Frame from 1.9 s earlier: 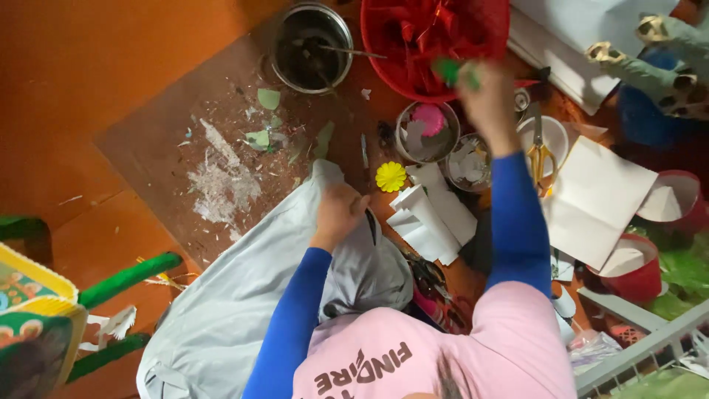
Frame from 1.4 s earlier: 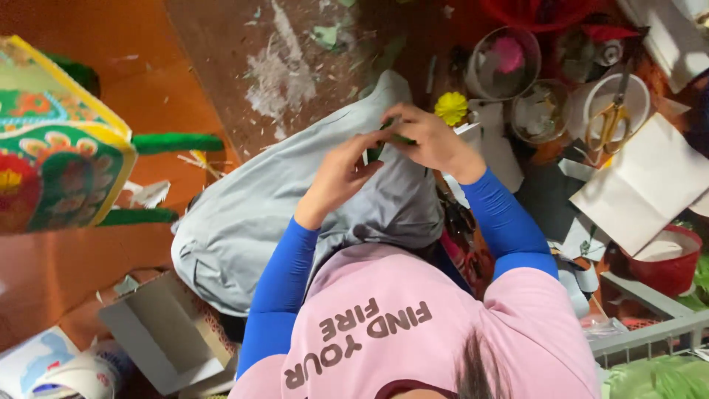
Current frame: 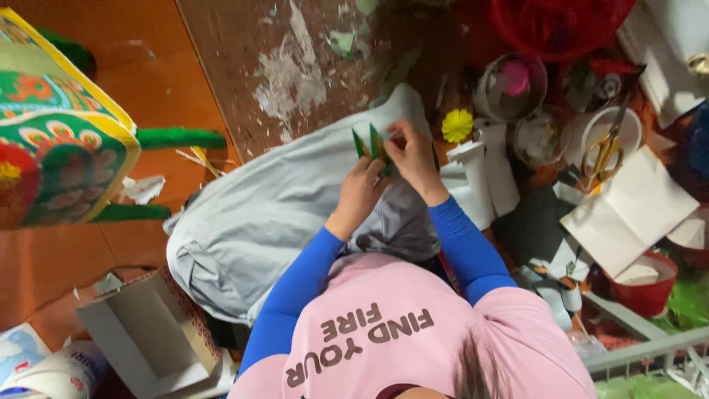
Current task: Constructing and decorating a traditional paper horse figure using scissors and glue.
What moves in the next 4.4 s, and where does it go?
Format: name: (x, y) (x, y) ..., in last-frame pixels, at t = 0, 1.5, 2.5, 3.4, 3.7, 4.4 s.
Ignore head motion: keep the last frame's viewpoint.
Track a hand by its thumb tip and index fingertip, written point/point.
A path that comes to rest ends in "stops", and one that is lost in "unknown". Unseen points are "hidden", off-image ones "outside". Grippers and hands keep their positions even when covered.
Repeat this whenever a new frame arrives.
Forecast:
green pointed foil paper piece: (371, 147) (279, 136) (237, 152) (248, 153) (246, 157) (271, 146)
wooden glue stick with pale tip: hidden (412, 13) (326, 142) (319, 139) (331, 142) hidden
left hand: (389, 181)/(384, 164) (300, 149)/(302, 156) (254, 164)/(265, 158) (255, 177)/(260, 177) (252, 178)/(261, 171) (303, 162)/(300, 163)
right hand: (388, 141)/(390, 130) (436, 61)/(422, 57) (369, 162)/(353, 151) (371, 149)/(365, 143) (381, 150)/(376, 143) (304, 155)/(285, 140)

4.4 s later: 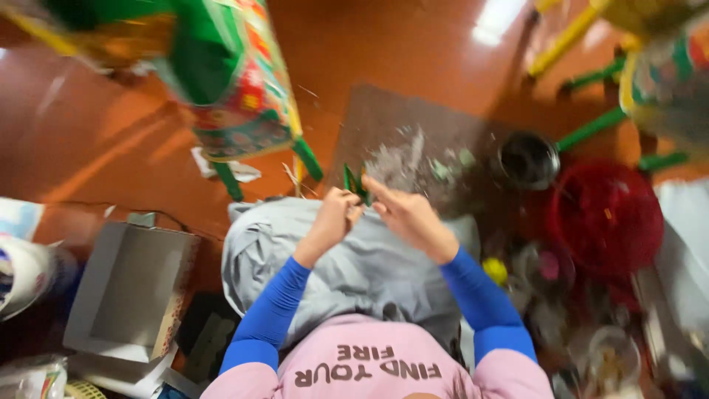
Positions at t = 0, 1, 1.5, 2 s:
left hand: (362, 208)/(358, 207) outside unknown

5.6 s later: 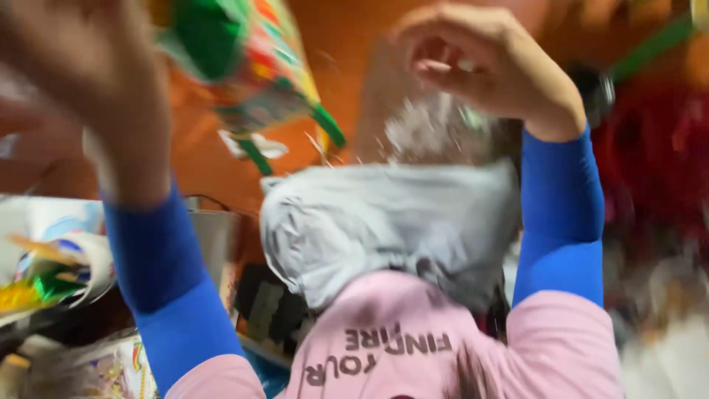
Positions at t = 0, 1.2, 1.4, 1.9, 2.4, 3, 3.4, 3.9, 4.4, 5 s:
yellow paper flower: hidden (502, 191) (445, 180) (373, 178) (360, 178) (365, 175) (364, 177) (362, 191) (365, 196) (362, 187)
left hand: (161, 23)/(130, 1) (365, 211)/(369, 194) (378, 204)/(382, 186) (362, 183)/(363, 172) (360, 186)/(361, 181) (360, 185)/(367, 184) (360, 190)/(367, 180) (363, 191)/(363, 186) (364, 192)/(363, 190) (367, 195)/(353, 172)
right hand: (431, 65)/(409, 46) (502, 194)/(505, 195) (466, 187)/(465, 185) (407, 181)/(408, 178) (366, 196)/(366, 187) (362, 199)/(364, 184) (369, 192)/(369, 181) (373, 194)/(370, 191) stops

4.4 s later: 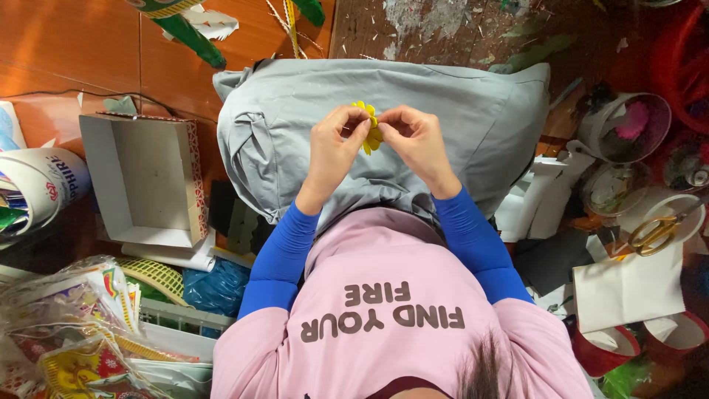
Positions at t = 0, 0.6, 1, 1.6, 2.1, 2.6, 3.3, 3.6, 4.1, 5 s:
yellow paper flower: (368, 125) (365, 112) (365, 106) (373, 102) (379, 101) (377, 103) (371, 105) (355, 103) (341, 108) (349, 131)
left hand: (367, 121)/(366, 118) (371, 124)/(354, 91) (369, 122)/(355, 88) (373, 124)/(365, 91) (371, 124)/(358, 87) (372, 123)/(356, 86) (371, 119)/(352, 77) (356, 117)/(342, 81) (335, 122)/(324, 94) (351, 118)/(338, 87)
right hand: (381, 127)/(378, 123) (378, 126)/(376, 122) (378, 121)/(376, 119) (379, 120)/(380, 118) (379, 121)/(381, 119) (381, 121)/(383, 119) (382, 118)/(384, 117) (364, 118)/(366, 114) (351, 114)/(353, 114) (360, 113)/(354, 109)

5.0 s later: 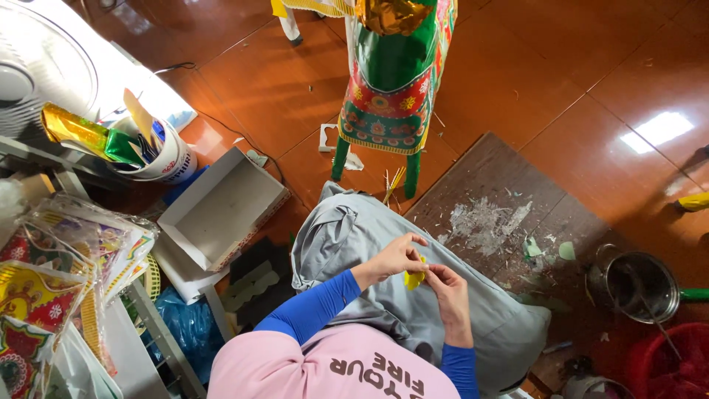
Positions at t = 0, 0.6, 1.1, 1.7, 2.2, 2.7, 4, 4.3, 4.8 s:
wooden glue stick with pale tip: hidden hidden hidden hidden hidden hidden (587, 272) (476, 265) (445, 265)
yellow paper flower: (414, 276) (419, 279) (460, 271) (454, 254) (465, 295) (482, 273) (444, 232) (437, 213) (417, 218)
yellow paper flower: hidden hidden (485, 275) outside outside stops
left hand: (426, 268)/(427, 246) (427, 266)/(433, 246) (435, 262)/(448, 247) (443, 251)/(452, 228) (451, 288)/(466, 263) (440, 264)/(446, 263) (430, 220)/(444, 219) (420, 207)/(432, 202) (402, 212)/(415, 210)
right hand: (429, 270)/(425, 266) (428, 269)/(426, 269) (494, 280)/(493, 278) outside (479, 306)/(474, 298) (474, 285)/(482, 281) (576, 298)/(563, 289) (492, 305)/(491, 290) (457, 298)/(454, 286)

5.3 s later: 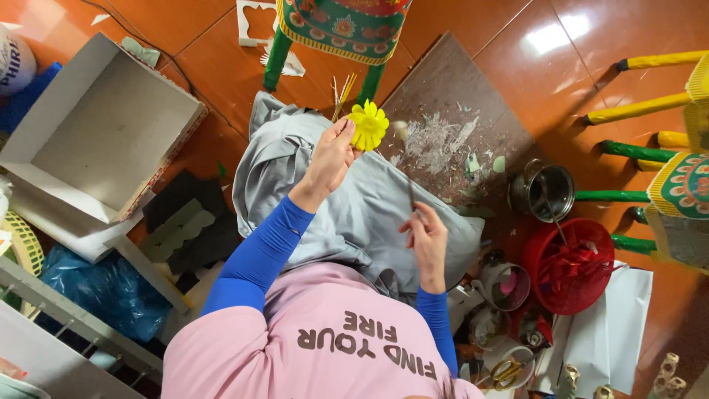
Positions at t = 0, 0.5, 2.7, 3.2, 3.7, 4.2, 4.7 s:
yellow paper flower: (368, 125) (384, 128) outside outside outside hidden hidden
left hand: (352, 122)/(368, 118) (369, 123)/(385, 121) outside outside unknown
right hand: (411, 216)/(409, 205) (421, 214)/(421, 201) outside outside outside outside (481, 135)/(472, 133)

